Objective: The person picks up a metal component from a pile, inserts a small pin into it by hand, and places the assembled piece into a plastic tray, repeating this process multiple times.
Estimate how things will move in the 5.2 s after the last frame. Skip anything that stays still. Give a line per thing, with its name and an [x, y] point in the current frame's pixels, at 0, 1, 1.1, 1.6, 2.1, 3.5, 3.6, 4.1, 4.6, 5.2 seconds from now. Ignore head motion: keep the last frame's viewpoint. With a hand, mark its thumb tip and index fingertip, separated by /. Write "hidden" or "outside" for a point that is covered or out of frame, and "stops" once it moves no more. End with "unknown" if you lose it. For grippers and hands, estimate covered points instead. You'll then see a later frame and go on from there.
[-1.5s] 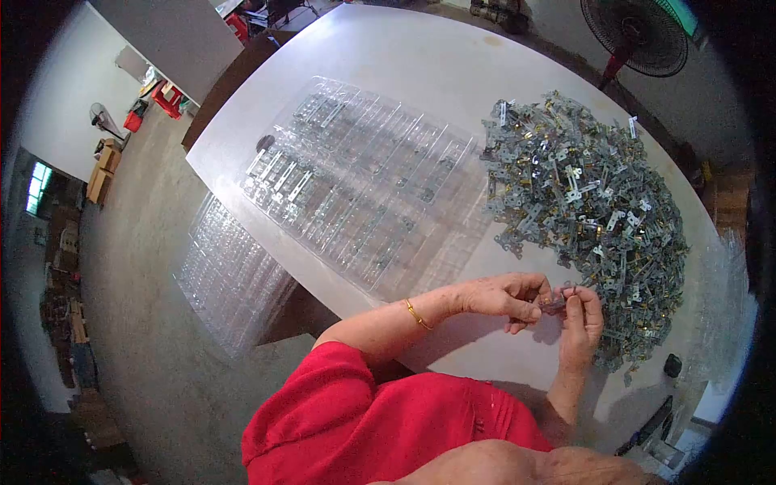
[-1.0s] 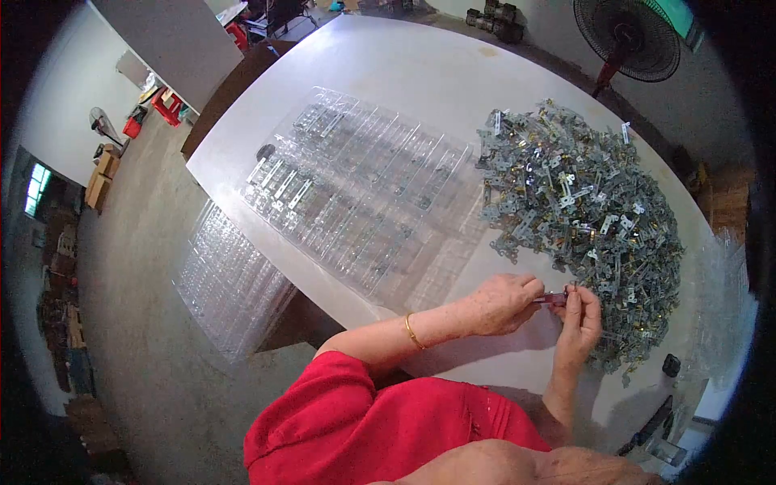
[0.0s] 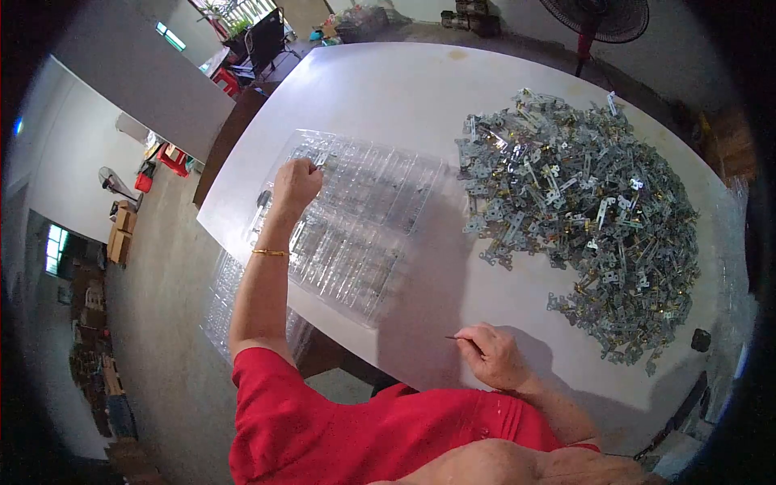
silver metal hinge bracket: hidden hidden hidden hidden hidden [509, 266] [512, 269] [511, 305] [519, 289] [498, 283]
thin metal pin: [451, 337] [451, 337] [451, 336] [454, 340] [453, 341] [490, 337] [508, 320] [523, 296] [535, 263] [521, 274]
left hand: [317, 174]/[312, 175] [330, 174]/[320, 173] [330, 174]/[320, 173] [424, 231]/[418, 221] [500, 269]/[493, 247] [507, 279]/[501, 269] [513, 278]/[506, 270] [514, 287]/[516, 299] [517, 277]/[523, 277] [499, 258]/[516, 272]
right hand: [463, 343]/[464, 337] [463, 342]/[464, 335] [463, 342]/[464, 335] [466, 348]/[468, 341] [466, 352]/[468, 344] [494, 344]/[494, 339] [511, 329]/[512, 325] [529, 305]/[532, 296] [540, 279]/[545, 268] [529, 285]/[531, 279]

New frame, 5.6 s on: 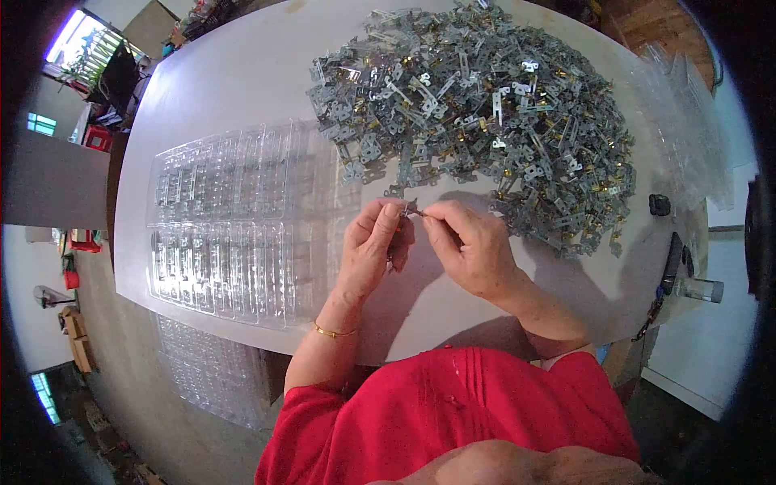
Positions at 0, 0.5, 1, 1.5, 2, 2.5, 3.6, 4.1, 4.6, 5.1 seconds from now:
silver metal hinge bracket: [401, 223] [412, 220] [402, 224] [392, 228] [414, 227] [432, 238] [405, 259] [394, 214] [398, 214] [403, 217]
thin metal pin: [417, 212] [421, 221] [427, 210] [418, 209] [422, 213] [418, 218] [426, 247] [438, 193] [420, 214] [420, 218]
left hand: [389, 205]/[409, 210] [411, 223]/[417, 218] [418, 229]/[424, 234] [380, 204]/[406, 213] [398, 217]/[413, 220] [426, 237]/[423, 232] [389, 211]/[421, 233] [386, 222]/[402, 196] [395, 215]/[406, 229] [400, 219]/[409, 233]
right hand: [431, 222]/[432, 213] [432, 230]/[428, 213] [441, 222]/[443, 216] [435, 223]/[436, 216] [441, 222]/[444, 214] [444, 225]/[435, 218] [437, 252]/[440, 246] [443, 210]/[440, 209] [436, 227]/[439, 224] [434, 229]/[440, 226]

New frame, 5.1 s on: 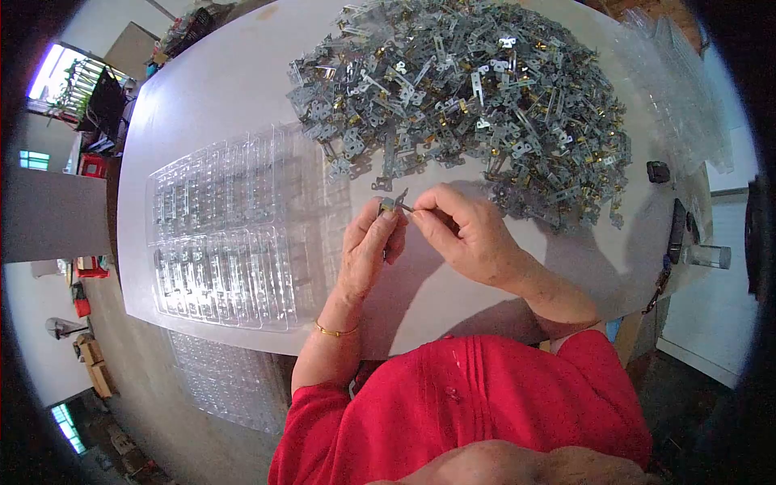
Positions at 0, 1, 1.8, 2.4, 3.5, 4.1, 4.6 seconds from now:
silver metal hinge bracket: [389, 209] [413, 223] [385, 205] [393, 212] [415, 215] [414, 218] [407, 201]
thin metal pin: [404, 207] [407, 207] [411, 195] [410, 199] [421, 189] [422, 190] [430, 177]
left hand: [386, 210]/[398, 224] [418, 225]/[410, 227] [381, 207]/[387, 227] [391, 214]/[397, 228] [409, 222]/[402, 225] [417, 233]/[418, 221] [413, 226]/[414, 210]
right hand: [420, 217]/[425, 214] [424, 210]/[428, 204] [424, 202]/[429, 199] [424, 204]/[429, 202] [427, 197]/[428, 189] [432, 196]/[435, 196] [441, 185]/[446, 181]

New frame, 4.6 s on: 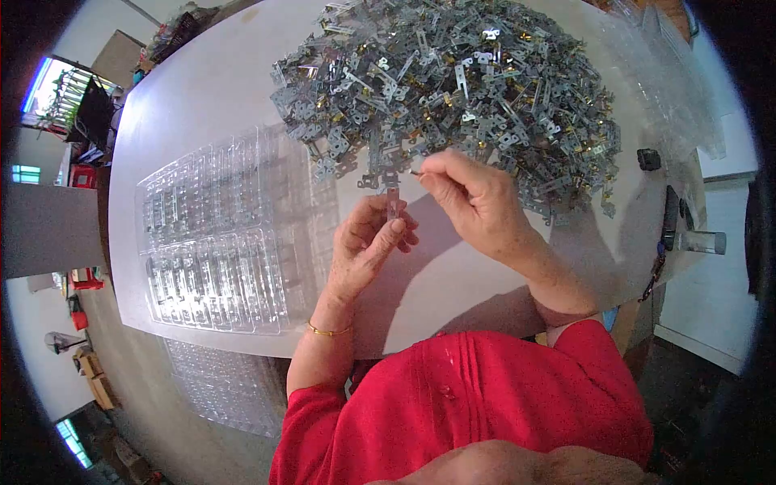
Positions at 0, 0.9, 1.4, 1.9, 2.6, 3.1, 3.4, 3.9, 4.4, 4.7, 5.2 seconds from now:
silver metal hinge bracket: [393, 198] [397, 202] [401, 204] [408, 207] [371, 189] [178, 294] [179, 291] [180, 287] stops
thin metal pin: [415, 172] hidden hidden [407, 184] [428, 171] [357, 263] stops
left hand: [400, 222]/[401, 206] [408, 222]/[388, 197] [408, 223]/[390, 203] [403, 229]/[404, 216] [375, 221]/[358, 210] [182, 297]/[178, 299] [184, 296]/[182, 300] [191, 289]/[188, 294] [197, 285]/[193, 290] stops
right hand: [425, 180]/[430, 175] [421, 212]/[425, 205] [416, 214]/[421, 208] [422, 187]/[416, 187] [431, 182]/[420, 178] [366, 266]/[367, 261] stops

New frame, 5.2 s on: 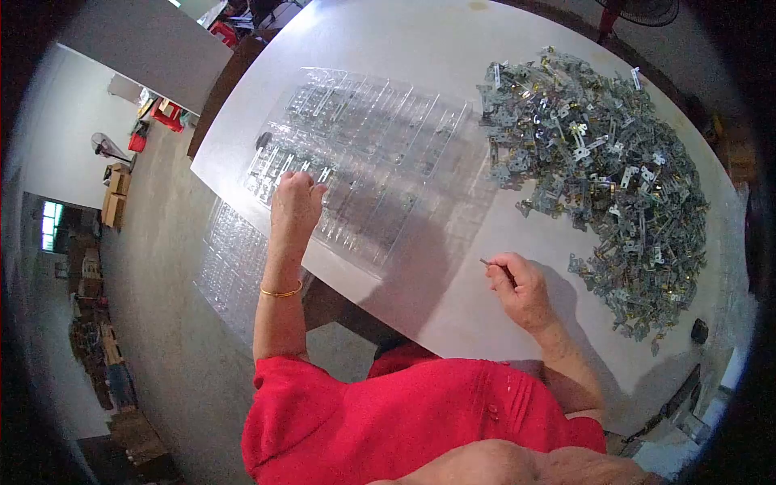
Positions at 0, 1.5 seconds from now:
thin metal pin: [485, 262] [481, 279]
left hand: [320, 186]/[310, 188] [547, 190]/[531, 183]
right hand: [493, 269]/[494, 265] [494, 291]/[492, 281]

